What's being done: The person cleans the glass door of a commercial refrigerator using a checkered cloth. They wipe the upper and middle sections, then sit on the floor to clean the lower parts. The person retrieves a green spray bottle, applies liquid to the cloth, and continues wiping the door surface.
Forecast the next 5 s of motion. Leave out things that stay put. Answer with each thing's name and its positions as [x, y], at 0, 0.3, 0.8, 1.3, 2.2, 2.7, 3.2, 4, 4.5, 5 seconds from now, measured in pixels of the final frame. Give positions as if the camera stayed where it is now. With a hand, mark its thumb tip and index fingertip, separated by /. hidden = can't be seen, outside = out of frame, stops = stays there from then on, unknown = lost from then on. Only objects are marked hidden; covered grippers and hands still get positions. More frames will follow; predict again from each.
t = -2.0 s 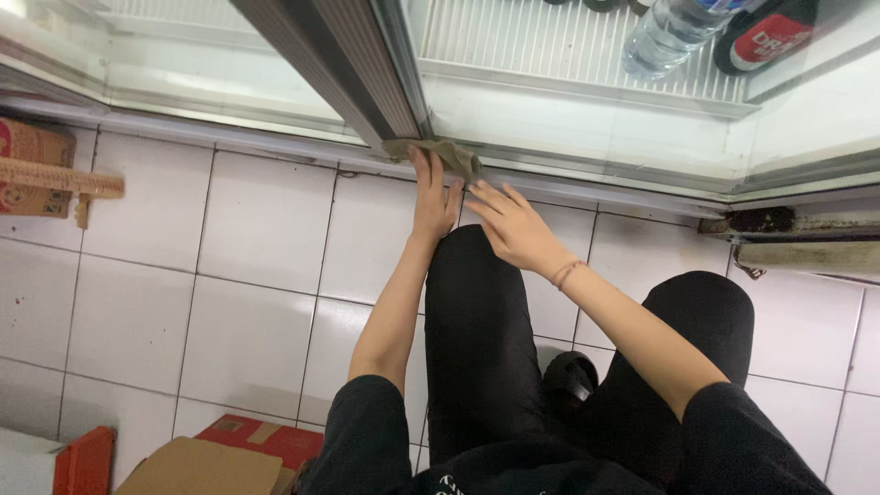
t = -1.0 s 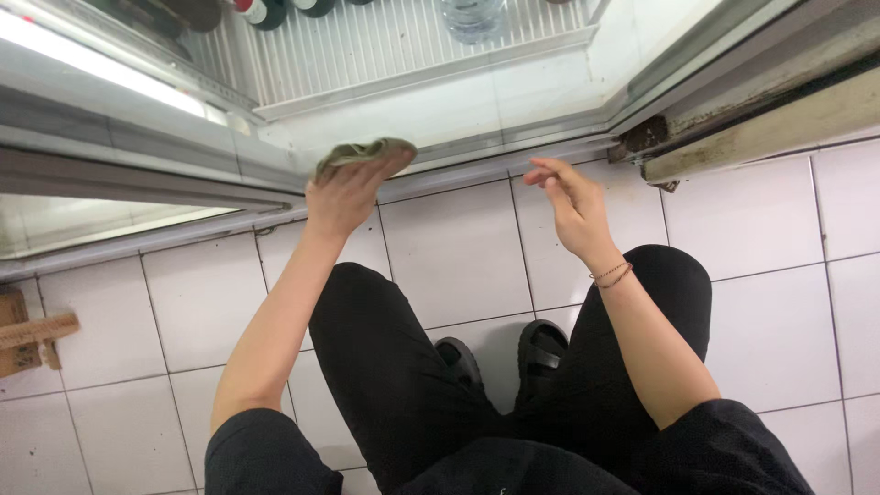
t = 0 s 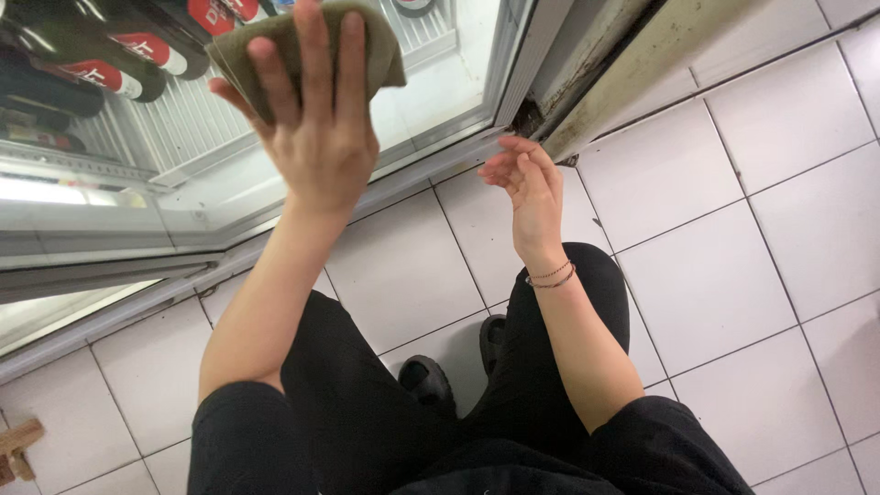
olive green cloth: [308, 58] [423, 144] outside [493, 125] [417, 159] [259, 147] [246, 248] [206, 245] [227, 283] outside
left hand: [343, 95]/[362, 47] [414, 155]/[450, 128] [384, 3]/outside [486, 138]/[516, 111] [425, 165]/[454, 142] [300, 154]/[308, 118] [272, 244]/[242, 231] [226, 240]/[179, 248] [237, 291]/[214, 280] outside
right hand: [525, 156]/[501, 143] [551, 153]/[526, 141] [578, 145]/[554, 132] [583, 158]/[559, 147] [522, 151]/[499, 144] [433, 190]/[413, 188] [398, 220]/[383, 218] [316, 246]/[305, 246] [271, 284]/[258, 287] outside

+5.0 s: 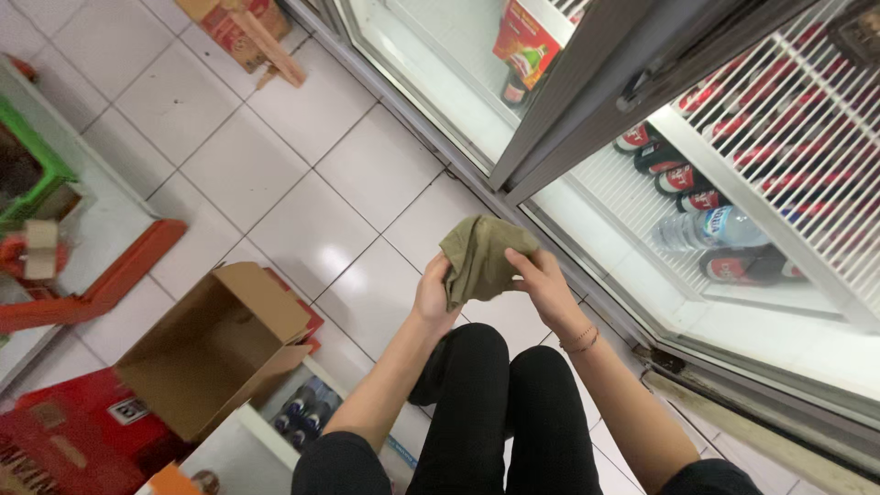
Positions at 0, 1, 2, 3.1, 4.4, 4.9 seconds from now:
right hand: [513, 250]/[500, 247] outside outside unknown

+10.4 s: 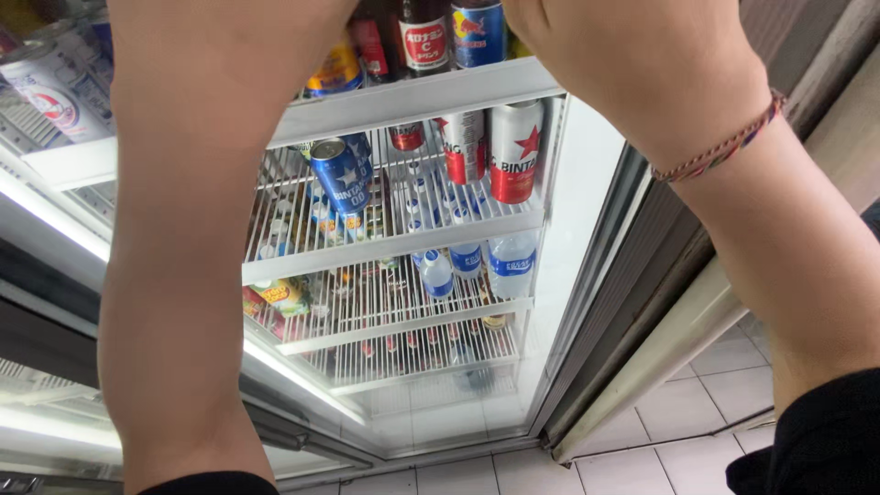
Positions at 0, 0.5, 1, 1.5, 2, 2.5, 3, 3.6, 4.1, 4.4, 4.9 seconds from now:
black and white checkered cloth: hidden [395, 285] [232, 151] [230, 300] [91, 259] [242, 369] [223, 286] [381, 342] [470, 320] [477, 378] [583, 258]

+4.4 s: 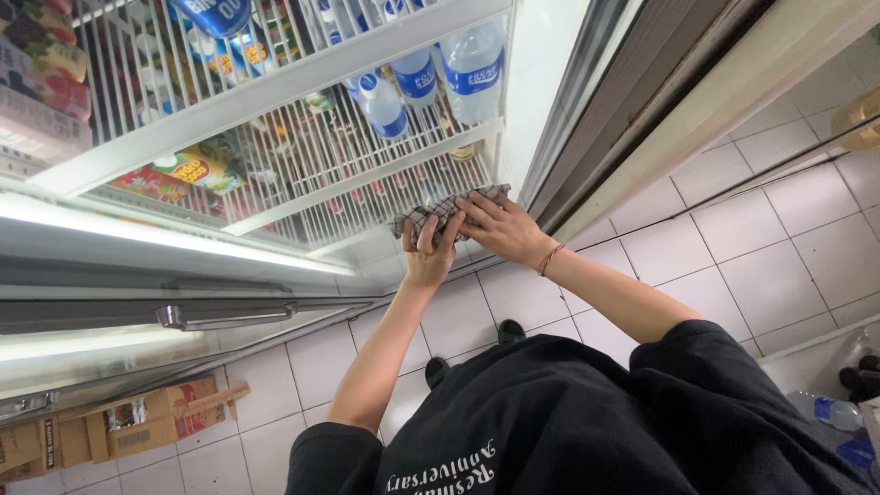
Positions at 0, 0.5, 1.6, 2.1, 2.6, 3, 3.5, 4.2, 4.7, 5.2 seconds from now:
black and white checkered cloth: [448, 213] [575, 28] [374, 166] [317, 273] [340, 284] [368, 280] [333, 278] [436, 202] [470, 197] [480, 221]
left hand: [448, 225]/[462, 213] [633, 47]/[698, 6] [378, 199]/[385, 194] [316, 284]/[315, 284] [347, 293]/[344, 289] [386, 296]/[351, 295] [366, 265]/[330, 278] [450, 218]/[451, 215] [469, 210]/[484, 205] [483, 233]/[495, 230]

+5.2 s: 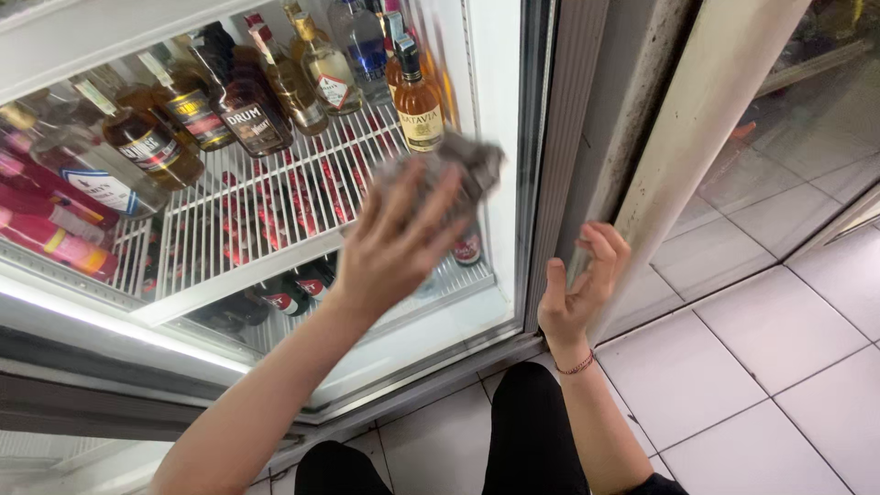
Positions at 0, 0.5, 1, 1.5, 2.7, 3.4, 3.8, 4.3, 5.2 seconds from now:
black and white checkered cloth: [440, 186] [457, 315] [428, 301] [213, 282] [354, 339] [292, 419] [331, 381] [278, 352] [407, 307]
left hand: [451, 220]/[475, 202] [450, 327]/[473, 316] [419, 321]/[440, 305] [257, 285]/[249, 273] [359, 353]/[352, 352] [291, 409]/[267, 423] [341, 390]/[346, 395] [324, 362]/[318, 364] [420, 324]/[435, 315]
right hand: [558, 251]/[580, 225] [532, 293]/[549, 274] [451, 325]/[455, 304] [390, 374]/[384, 356] [375, 409]/[368, 391] [412, 422]/[401, 403] [413, 418]/[403, 400] [444, 391]/[436, 373] [493, 360]/[494, 342]

